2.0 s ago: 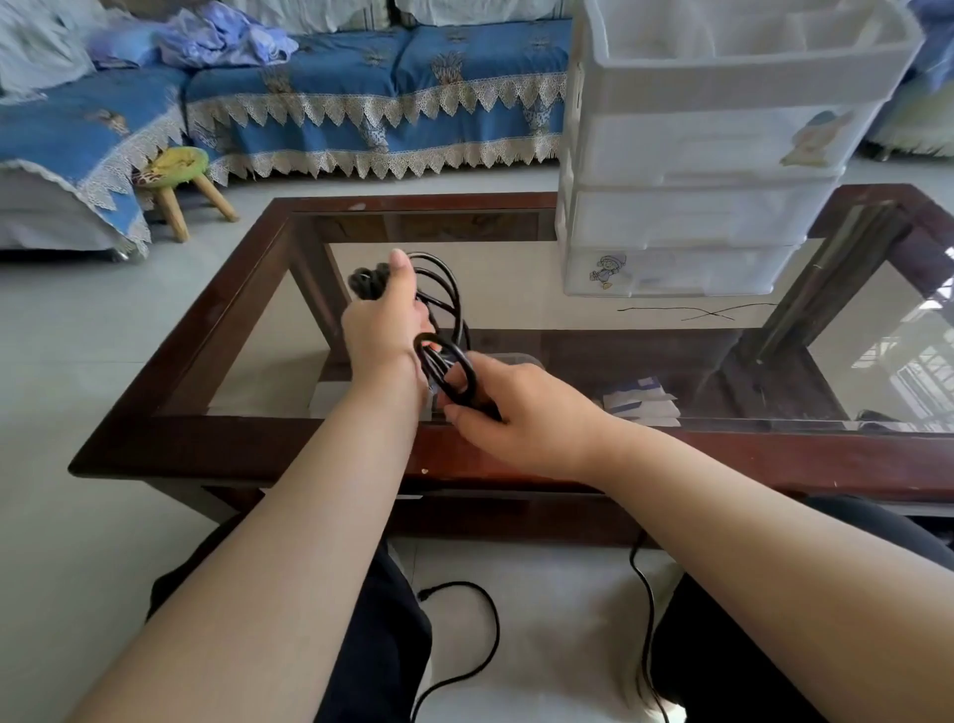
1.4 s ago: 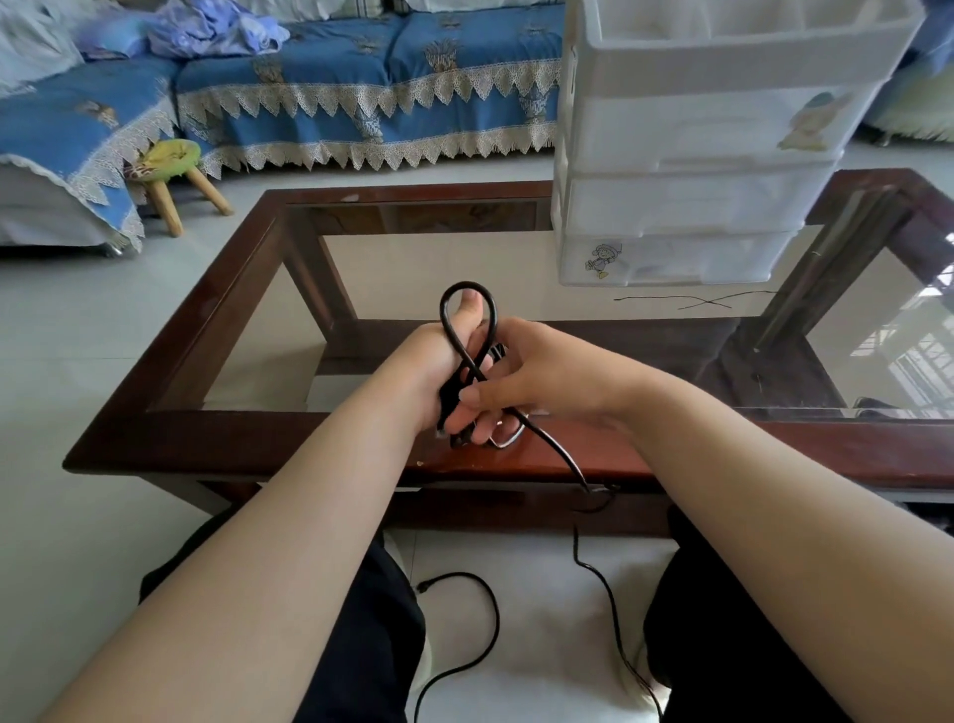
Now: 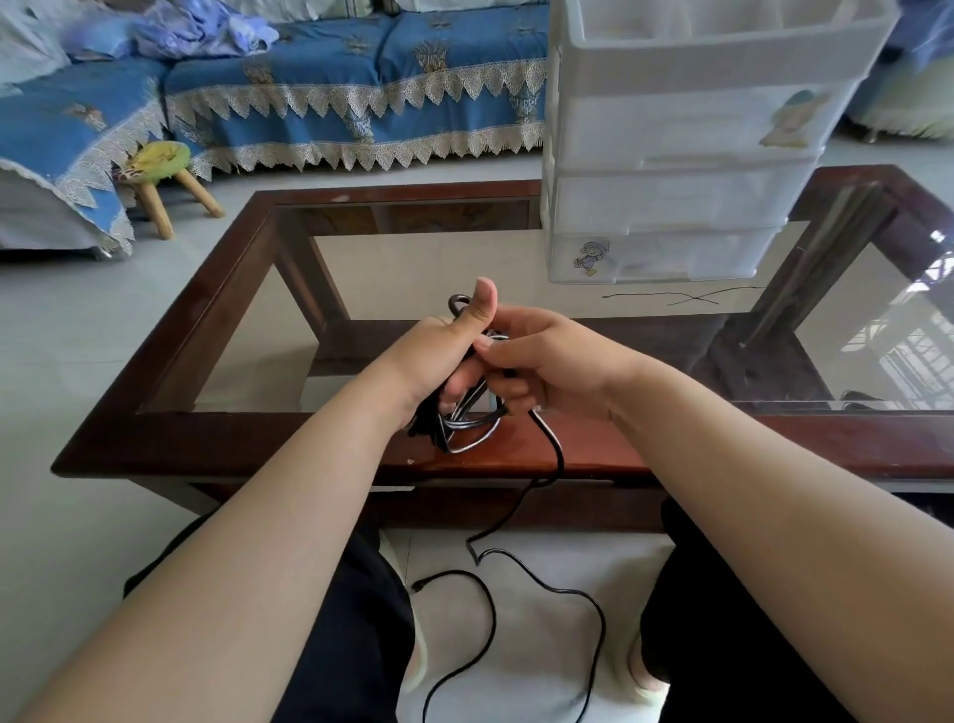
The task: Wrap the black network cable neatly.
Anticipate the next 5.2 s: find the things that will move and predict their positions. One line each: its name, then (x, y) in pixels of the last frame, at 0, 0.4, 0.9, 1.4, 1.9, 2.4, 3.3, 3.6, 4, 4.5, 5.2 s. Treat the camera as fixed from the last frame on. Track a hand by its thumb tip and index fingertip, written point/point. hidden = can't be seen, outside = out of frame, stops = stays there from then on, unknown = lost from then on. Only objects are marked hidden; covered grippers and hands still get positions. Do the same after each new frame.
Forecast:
black network cable: (459, 411) (477, 393) (454, 366) (467, 363) (460, 383) (474, 356) (442, 290) (441, 306) (378, 290) (393, 273) (495, 403)
left hand: (500, 280)/(476, 382) (503, 365)/(461, 379) (459, 330)/(409, 351) (465, 307)/(437, 322) (481, 356)/(438, 375) (473, 317)/(428, 348) (384, 235)/(372, 272) (393, 256)/(385, 287) (307, 240)/(338, 280) (337, 214)/(379, 254) (471, 261)/(486, 366)
right hand: (471, 347)/(451, 347) (548, 265)/(544, 276) (538, 301)/(532, 253) (505, 300)/(500, 245) (515, 278)/(524, 280) (529, 276)/(540, 322) (521, 324)/(513, 353) (499, 345)/(500, 374) (497, 411)/(468, 383) (443, 399)/(448, 394) (460, 338)/(504, 321)

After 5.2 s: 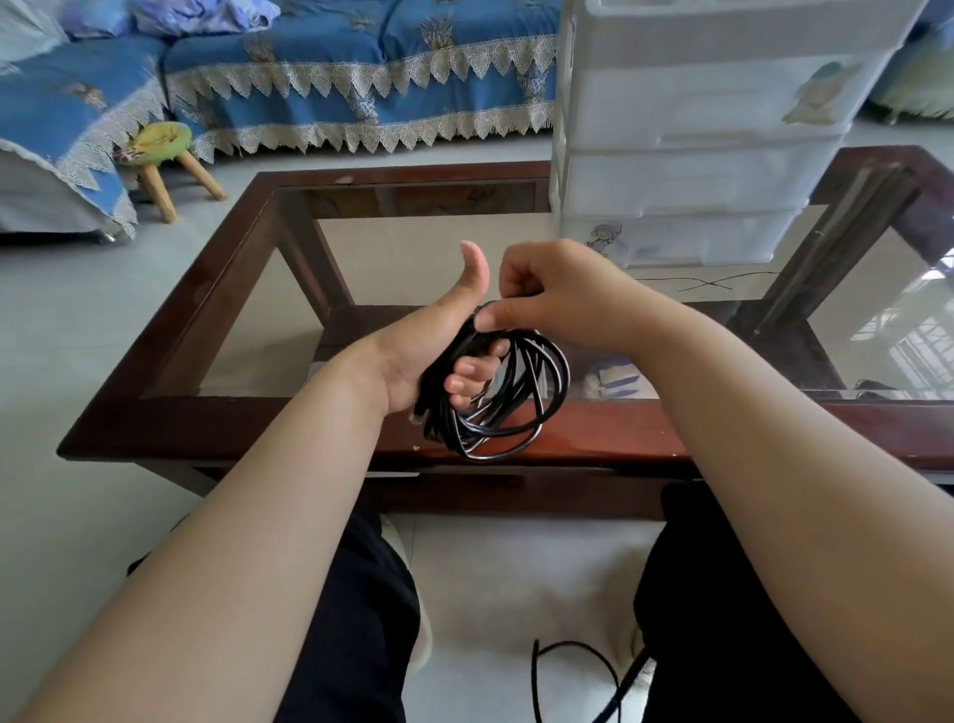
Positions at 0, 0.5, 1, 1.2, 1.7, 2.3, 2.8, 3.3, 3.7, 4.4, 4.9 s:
black network cable: (504, 391) (498, 350) (492, 313) (500, 306) (489, 321) (457, 299) (373, 282) (403, 261) (469, 311) (508, 400) (473, 331)
left hand: (481, 242)/(495, 352) (472, 267)/(451, 313) (472, 267)/(444, 287) (486, 238)/(469, 285) (463, 242)/(438, 295) (392, 234)/(399, 271) (304, 264)/(328, 277) (341, 200)/(394, 261) (461, 228)/(476, 318) (497, 274)/(496, 357) (456, 283)/(430, 302)
right hand: (468, 323)/(514, 305) (537, 236)/(463, 311) (507, 304)/(503, 316) (518, 283)/(551, 303) (500, 309)/(504, 353) (521, 312)/(519, 357) (508, 384)/(501, 373) (464, 366)/(471, 355) (465, 334)/(474, 321) (466, 318)/(502, 304) (493, 340)/(468, 346)

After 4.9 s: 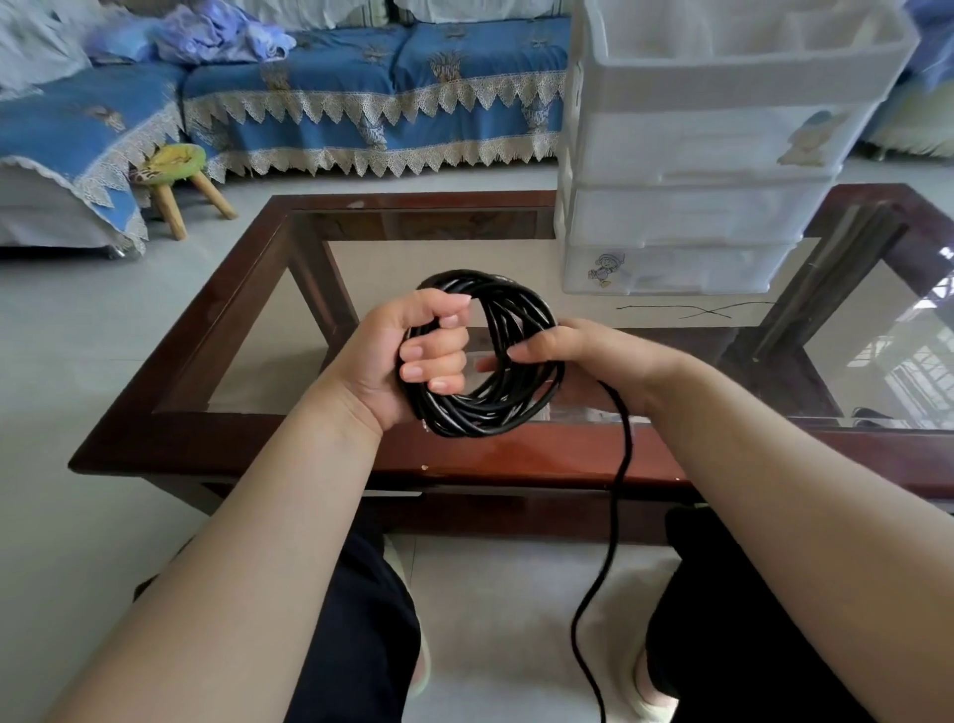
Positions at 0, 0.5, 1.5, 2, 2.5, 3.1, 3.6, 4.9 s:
black network cable: (489, 355) (492, 352) (505, 357) (501, 349) (425, 292) (433, 305) (477, 313) (500, 338)
left hand: (474, 309)/(450, 327) (477, 319)/(451, 331) (504, 337)/(468, 356) (489, 305)/(440, 334) (375, 264)/(355, 299) (401, 271)/(412, 293) (457, 247)/(470, 307) (559, 329)/(521, 390)
right hand: (508, 363)/(482, 368) (516, 346)/(526, 357) (552, 345)/(591, 378) (557, 288)/(577, 325) (524, 347)/(526, 360) (514, 406)/(499, 398) (488, 419)/(495, 423) (522, 411)/(535, 389)

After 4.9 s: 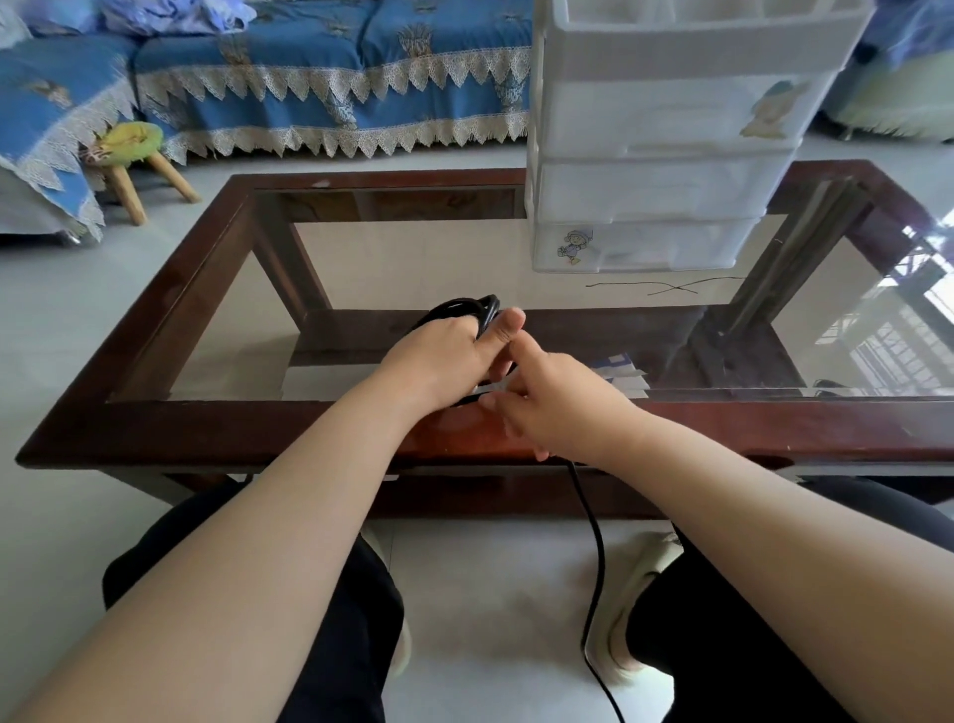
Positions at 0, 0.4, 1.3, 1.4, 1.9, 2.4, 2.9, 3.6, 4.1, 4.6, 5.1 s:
black network cable: (462, 316) (493, 348) (471, 327) (476, 336) (506, 375) (515, 359) (493, 341) (503, 339) (491, 324) (325, 270) (341, 277)
left hand: (520, 304)/(487, 369) (537, 422)/(500, 379) (485, 344)/(467, 348) (484, 347)/(465, 354) (523, 329)/(495, 361) (453, 246)/(479, 330) (486, 288)/(451, 312) (491, 299)/(451, 331) (460, 268)/(434, 293) (282, 249)/(262, 286) (299, 245)/(291, 274)
right hand: (487, 390)/(499, 367) (505, 399)/(509, 375) (533, 304)/(528, 321) (529, 307)/(523, 310) (521, 257)/(528, 275) (517, 243)/(486, 307) (511, 327)/(489, 319) (502, 289)/(535, 330) (544, 220)/(502, 316) (521, 337)/(520, 368) (500, 372)/(497, 375)

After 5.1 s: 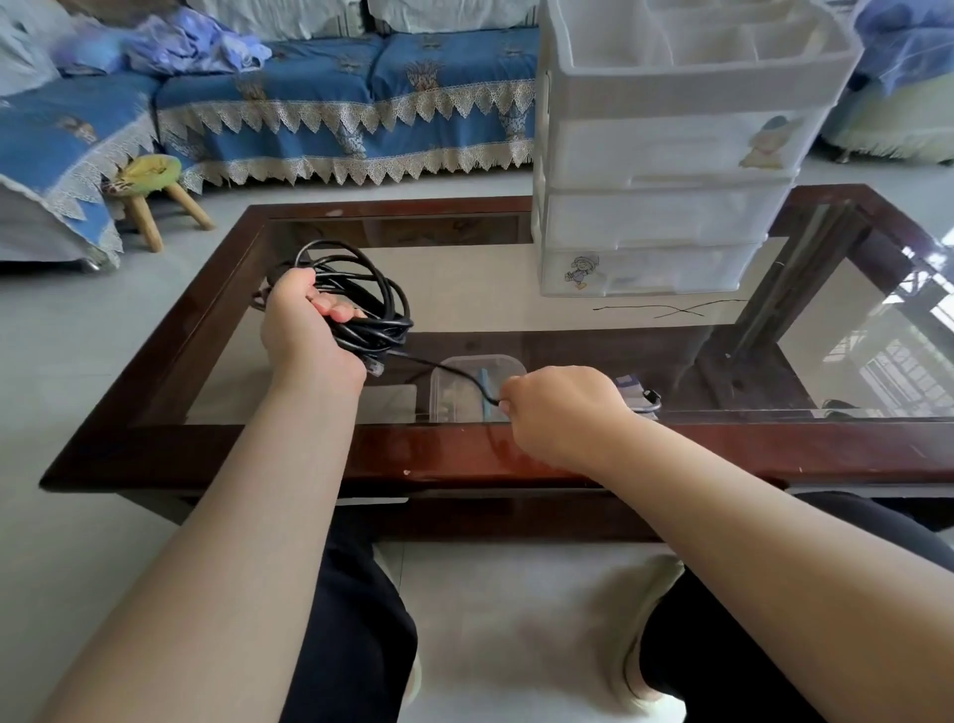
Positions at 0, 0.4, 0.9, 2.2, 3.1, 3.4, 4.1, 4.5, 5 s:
black network cable: (358, 306) (357, 300) (486, 383) (494, 333) (489, 357) (480, 336) (444, 316) (449, 318) (453, 321)
left hand: (318, 275)/(311, 304) (330, 242)/(340, 286) (479, 276)/(474, 364) (447, 260)/(446, 307) (451, 263)/(450, 331) (424, 252)/(437, 309) (377, 269)/(398, 303) (383, 275)/(408, 310) (394, 260)/(419, 306)
right hand: (511, 395)/(507, 398) (472, 372)/(498, 398) (516, 292)/(548, 343) (530, 277)/(509, 319) (582, 284)/(561, 311) (608, 283)/(587, 328) (486, 386)/(494, 357) (467, 385)/(514, 353) (466, 364)/(470, 345)

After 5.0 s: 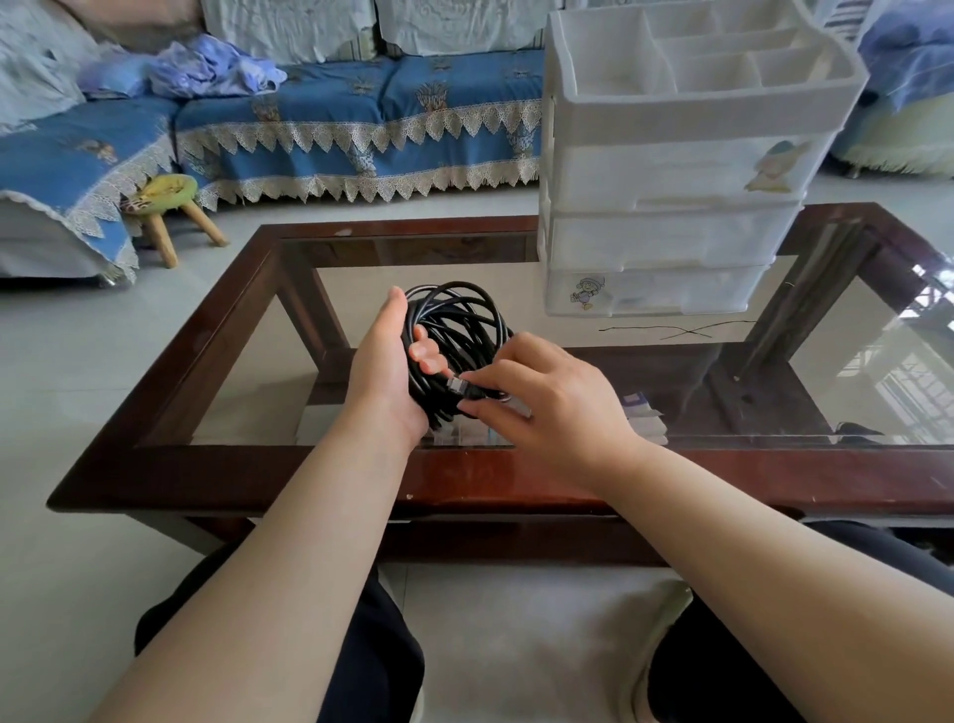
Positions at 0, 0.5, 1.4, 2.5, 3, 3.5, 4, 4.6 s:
black network cable: (456, 346) (465, 377) (480, 384) (550, 455) (557, 439) (565, 430) (530, 362) (543, 365)
left hand: (398, 285)/(423, 331) (444, 298)/(437, 348) (444, 290)/(488, 356) (438, 305)/(516, 377) (409, 274)/(509, 326) (550, 403)/(553, 408) (512, 353)/(500, 361) (530, 361)/(529, 363)
right hand: (469, 390)/(473, 370) (566, 303)/(578, 299) (458, 420)/(482, 388) (483, 434)/(516, 379) (494, 385)/(552, 377) (497, 369)/(549, 353) (548, 347)/(544, 361) (557, 347)/(570, 364)

